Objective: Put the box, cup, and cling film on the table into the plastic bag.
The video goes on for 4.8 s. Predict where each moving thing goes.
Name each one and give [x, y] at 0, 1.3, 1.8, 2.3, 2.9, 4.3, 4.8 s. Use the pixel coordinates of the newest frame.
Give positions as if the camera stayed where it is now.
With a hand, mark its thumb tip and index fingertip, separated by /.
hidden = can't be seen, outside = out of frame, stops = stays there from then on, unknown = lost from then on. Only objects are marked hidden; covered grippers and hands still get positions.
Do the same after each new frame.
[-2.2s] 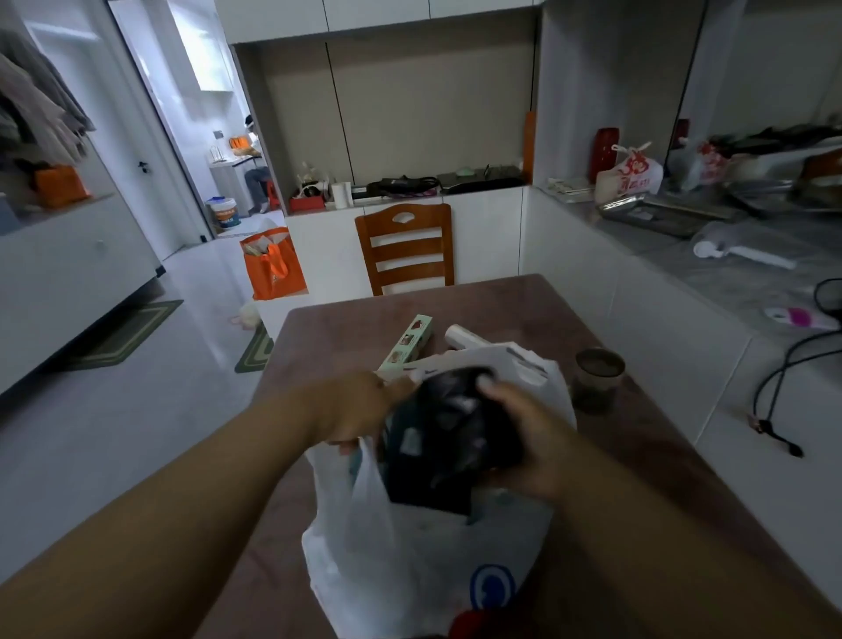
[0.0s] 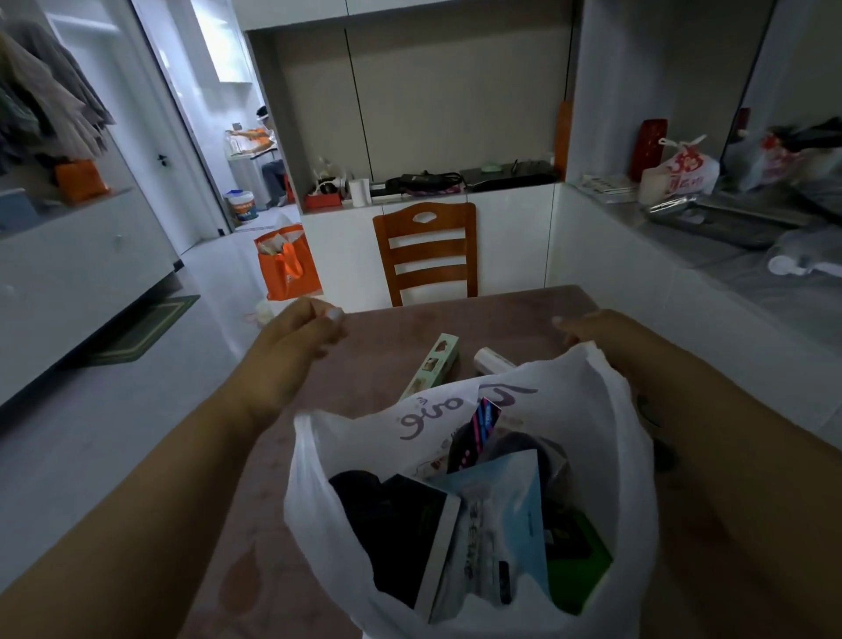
white printed plastic bag: [467, 507] [467, 507] [467, 507] [467, 507] [466, 548] [480, 466] [476, 431]
long light green box: [432, 366] [419, 283] [450, 313] [442, 374] [439, 149] [463, 406] [463, 406]
cling film roll: [493, 362] [509, 267] [508, 284] [513, 385] [464, 372] hidden hidden
left hand: [337, 305]/[348, 320] [421, 270]/[426, 283] [441, 298]/[466, 318] [434, 391]/[443, 404] [343, 405]/[333, 383] [288, 185]/[355, 228] [375, 241]/[400, 281]

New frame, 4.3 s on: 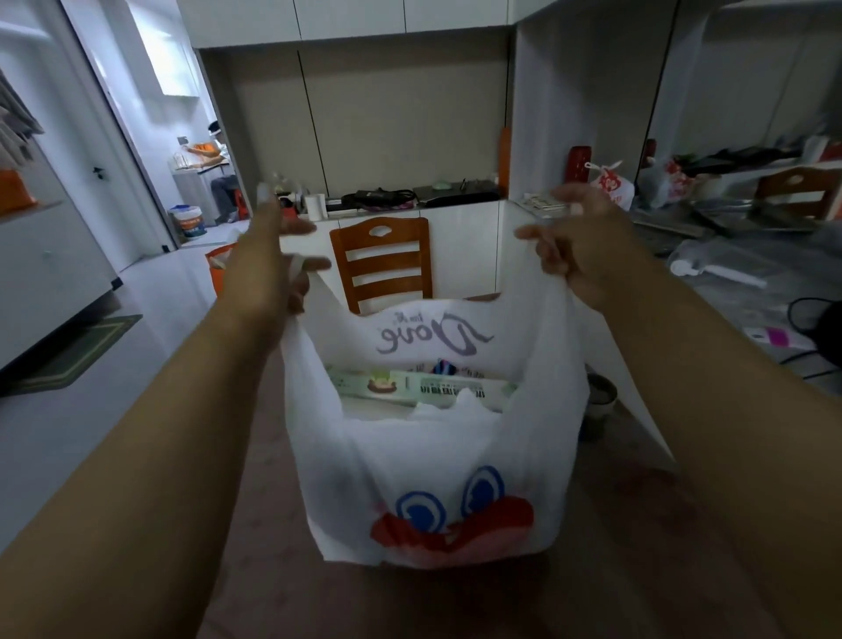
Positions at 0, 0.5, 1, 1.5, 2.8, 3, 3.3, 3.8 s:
white printed plastic bag: [434, 441] [431, 415] [424, 411] [432, 406] [431, 409] stops
translucent grey cup: [596, 404] [596, 404] [580, 408] [517, 208] [418, 352] [418, 352] [419, 352] [405, 342]
left hand: [262, 189]/[319, 227] [335, 240]/[359, 276] [334, 253]/[365, 280] [322, 254]/[353, 283] [344, 258]/[340, 288] [373, 270]/[349, 288] [372, 313]/[362, 282] [369, 299]/[358, 277]
right hand: [542, 230]/[546, 193] [513, 259]/[511, 253] [573, 380]/[580, 370] [540, 205]/[539, 195] [443, 343]/[423, 341] [446, 345]/[429, 343] [444, 344]/[428, 342] [444, 339]/[433, 338]

